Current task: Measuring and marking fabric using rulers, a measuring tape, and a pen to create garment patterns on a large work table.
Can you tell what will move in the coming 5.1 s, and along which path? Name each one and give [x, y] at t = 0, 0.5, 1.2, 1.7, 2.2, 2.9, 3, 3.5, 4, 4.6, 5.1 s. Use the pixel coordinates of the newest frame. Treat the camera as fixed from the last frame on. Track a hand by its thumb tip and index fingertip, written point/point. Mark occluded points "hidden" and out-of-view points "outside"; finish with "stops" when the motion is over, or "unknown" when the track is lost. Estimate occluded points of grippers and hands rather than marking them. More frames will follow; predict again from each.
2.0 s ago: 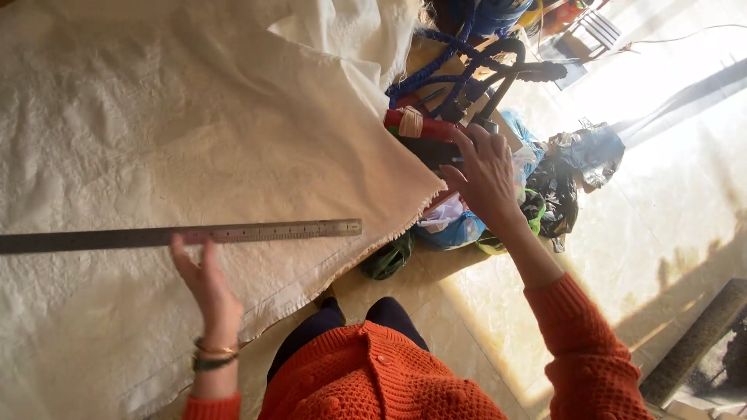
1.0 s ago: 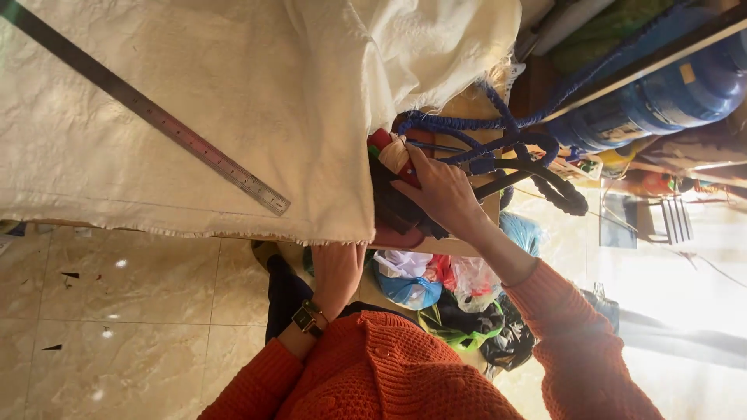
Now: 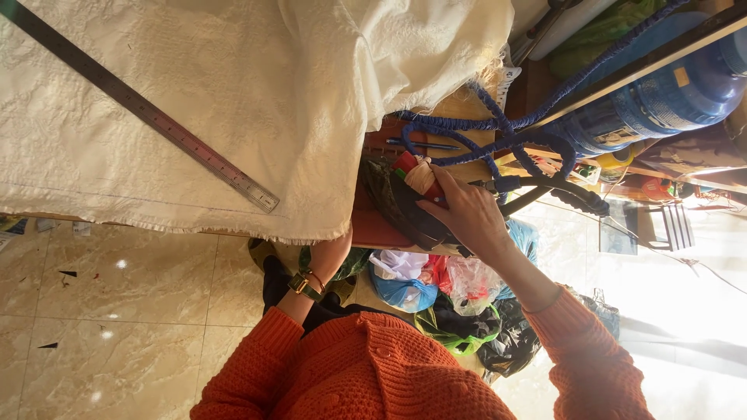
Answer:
white fabric: [216, 111] [224, 111] [228, 117] [218, 114] [220, 106] [209, 101] [209, 98] [214, 104] [201, 100] [223, 111] [215, 105]
steam iron with red handle: [418, 201] [436, 206] [455, 204] [451, 199] [429, 209] stops
red iron rest mat: [373, 224] [397, 203] [407, 197] [378, 211] stops
small clear ruler: hidden hidden hidden hidden [330, 203] [356, 145] hidden hidden hidden hidden [422, 145]
blue pen: [423, 145] [423, 145] [423, 145] [423, 145] [423, 145] [423, 145] [423, 145] [404, 112] [384, 79] [505, 48] outside
left hand: [359, 214]/[351, 203] [381, 232]/[375, 214] [419, 242]/[406, 215] [344, 231]/[375, 210] [279, 185]/[274, 184] [250, 190]/[250, 186] [248, 191]/[250, 187] [296, 214]/[300, 212] [237, 200]/[249, 195] [326, 236]/[313, 183] [280, 177]/[283, 178]
right hand: [424, 204]/[435, 170] [441, 214]/[451, 179] [462, 206]/[473, 171] [458, 202]/[470, 167] [402, 189]/[410, 169] [362, 150]/[363, 154] [377, 140]/[379, 143] [418, 122]/[433, 115] [382, 78]/[392, 80] [513, 50]/[507, 22] outside

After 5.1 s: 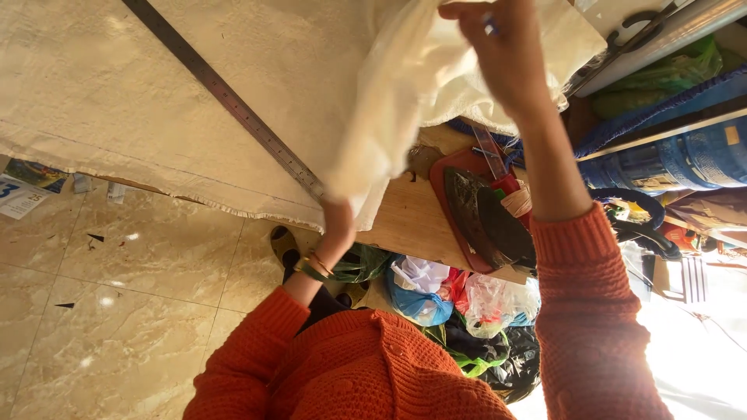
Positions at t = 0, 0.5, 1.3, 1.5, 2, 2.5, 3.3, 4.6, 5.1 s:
long steel ruler: [204, 73] [204, 73] [204, 73] [204, 73] [204, 73] [204, 73] [204, 73] [137, 25] outside
white fabric: [303, 99] [296, 91] [303, 99] [303, 101] [304, 113] [307, 108] [314, 107] [220, 69] [220, 69]
blue pen: [490, 26] [520, 63] [550, 102] [512, 138] [435, 210] [441, 231] [470, 197] [253, 121] [196, 64]
left hand: [352, 175]/[350, 175] [277, 155]/[307, 148] [303, 176]/[318, 168] [325, 184]/[328, 175] [363, 196]/[365, 187] [363, 207]/[361, 179] [399, 238]/[381, 176] [1, 282]/outside outside
right hand: [463, 14]/outside [434, 137]/[438, 112] [549, 96]/[550, 71] [469, 164]/[477, 145] [387, 227]/[389, 220] [423, 232]/[432, 211] [441, 200]/[445, 196] [202, 106]/[202, 85] [143, 59]/[162, 39]

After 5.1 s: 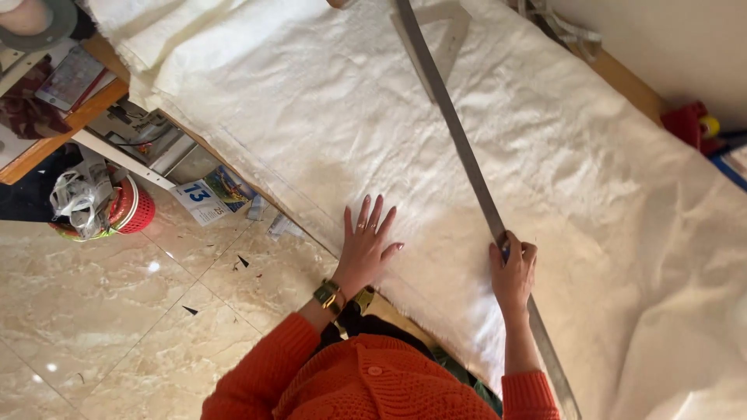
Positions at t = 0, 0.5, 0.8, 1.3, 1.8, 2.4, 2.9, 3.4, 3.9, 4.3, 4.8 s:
long steel ruler: [473, 175] [464, 154] [473, 177] [522, 255] [643, 280] [669, 256] [649, 191] [647, 201] stops
blue pen: [507, 249] [507, 233] [503, 236] [530, 369] outside [738, 368] [705, 324] [541, 191] [530, 80] outside outside
white measuring tape: [560, 26] [560, 26] [560, 26] [560, 26] [560, 26] [560, 26] [560, 26] [560, 26] [560, 26] [549, 15] outside
left hand: [401, 244]/[395, 208] [328, 115]/[314, 83] [325, 108]/[312, 75] [402, 149]/[413, 121] [404, 148]/[414, 122] [388, 134]/[387, 106] [257, 99]/[239, 77] [300, 83]/[295, 55] [302, 69]/[299, 44] [305, 67]/[303, 33] [307, 66]/[304, 34]
right hand: [492, 247]/[508, 236] [484, 226]/[504, 227] [486, 220]/[493, 231] [526, 344]/[527, 349] outside [698, 332]/[720, 335] [687, 308]/[710, 306] [504, 180]/[516, 166] [500, 69]/[522, 56] outside outside

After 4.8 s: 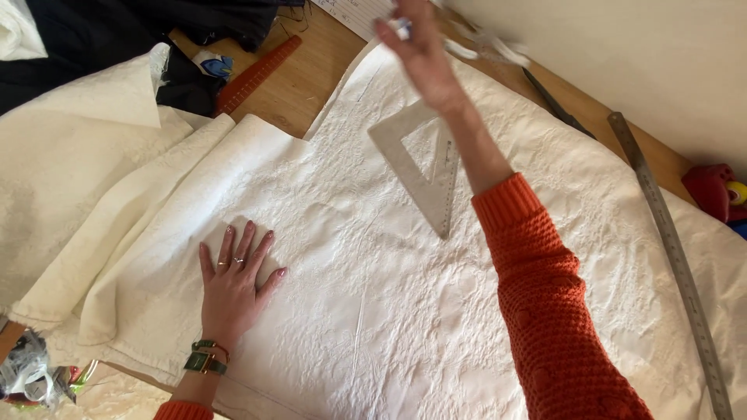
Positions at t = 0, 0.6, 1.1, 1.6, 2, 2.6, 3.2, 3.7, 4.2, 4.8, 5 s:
blue pen: [404, 29] outside outside outside outside outside outside outside outside outside outside
white measuring tape: [473, 44] [304, 363] [316, 335] [283, 305] [283, 309] [269, 402] [242, 310] [283, 355] [253, 347] [268, 330] [273, 330]
left hand: [284, 272]/[271, 234] [277, 278]/[263, 241] [311, 377]/[325, 340] [253, 312]/[253, 270] [282, 295]/[271, 265] [264, 417]/[279, 397] [176, 303]/[169, 303] [234, 346]/[230, 332] [189, 341]/[185, 319] [184, 339]/[178, 328] [182, 340]/[178, 326]
right hand: [379, 28]/outside outside outside/[306, 403] outside/[315, 398] outside/[294, 394] [391, 414]/[376, 406] outside outside outside outside outside

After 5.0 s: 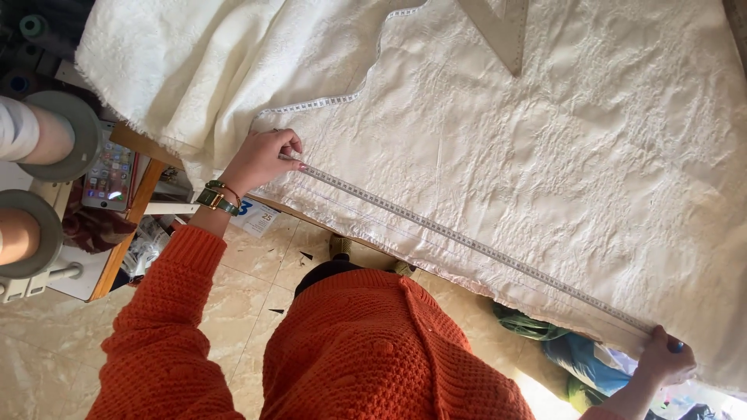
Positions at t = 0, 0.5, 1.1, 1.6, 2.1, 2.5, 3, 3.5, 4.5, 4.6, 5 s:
blue pen: [677, 346] [683, 350] [680, 354] [678, 355] [668, 355] [662, 356] [657, 361] [658, 356] [662, 343] [655, 343] [644, 339]
white measuring tape: [356, 192] [359, 194] [359, 192] [359, 192] [347, 192] [370, 194] [380, 196] [361, 191] [310, 175] [334, 185] [435, 224]
left hand: [301, 168]/[296, 156] [303, 171]/[295, 157] [305, 170]/[294, 155] [301, 166]/[296, 155] [298, 167]/[290, 153] [291, 165]/[281, 151] [288, 162]/[279, 149] [292, 166]/[282, 150] [414, 200]/[425, 179] [491, 246]/[515, 233] [634, 334]/[660, 332]
right hand: [658, 323]/[664, 334] [670, 326]/[673, 343] [669, 327]/[670, 344] [667, 330]/[670, 345] [664, 333]/[667, 345] [667, 341]/[668, 344] [664, 340]/[677, 335] [659, 339]/[663, 333] [654, 351]/[652, 328] [650, 347]/[650, 327] [643, 336]/[645, 324]

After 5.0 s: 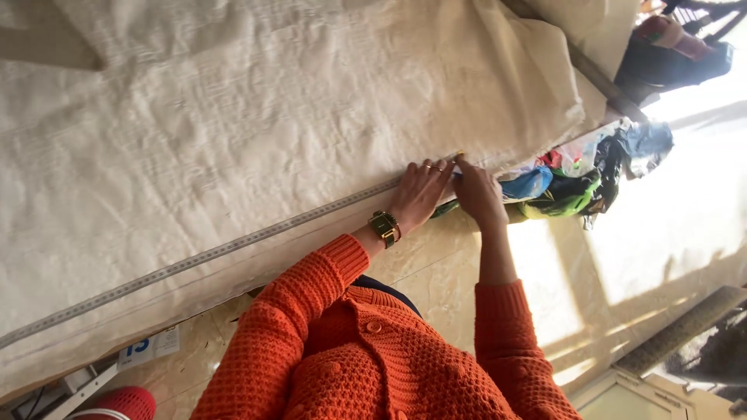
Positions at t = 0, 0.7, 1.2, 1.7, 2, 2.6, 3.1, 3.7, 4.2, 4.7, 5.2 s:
blue pen: [459, 175] [500, 154] [494, 158] [480, 154] [467, 152] [473, 149] [475, 153] [409, 87] [346, 78] outside outside
white measuring tape: [198, 259] [235, 244] [238, 243] [227, 248] [167, 273] [66, 333] [162, 302] [67, 280] outside outside [81, 64]
clear triangular set square: [41, 35] [41, 35] [41, 35] [41, 35] [41, 35] outside outside [172, 124] [151, 114] stops
left hand: [436, 186]/[450, 167] [449, 181]/[462, 156] [448, 183]/[464, 156] [438, 187]/[449, 160] [336, 164]/[332, 136] [71, 71]/[65, 35] [57, 35]/[68, 26] [229, 182]/[216, 137] [23, 96]/outside [114, 172]/[135, 130] outside/[30, 80]
right hand: [454, 175]/[452, 161] [514, 144]/[491, 145] [485, 150]/[485, 155] [475, 152]/[472, 148] [441, 161]/[463, 151] [447, 161]/[470, 150] [449, 158]/[468, 155] [386, 109]/[388, 114] [405, 75]/[430, 102] [138, 23]/[162, 44] outside

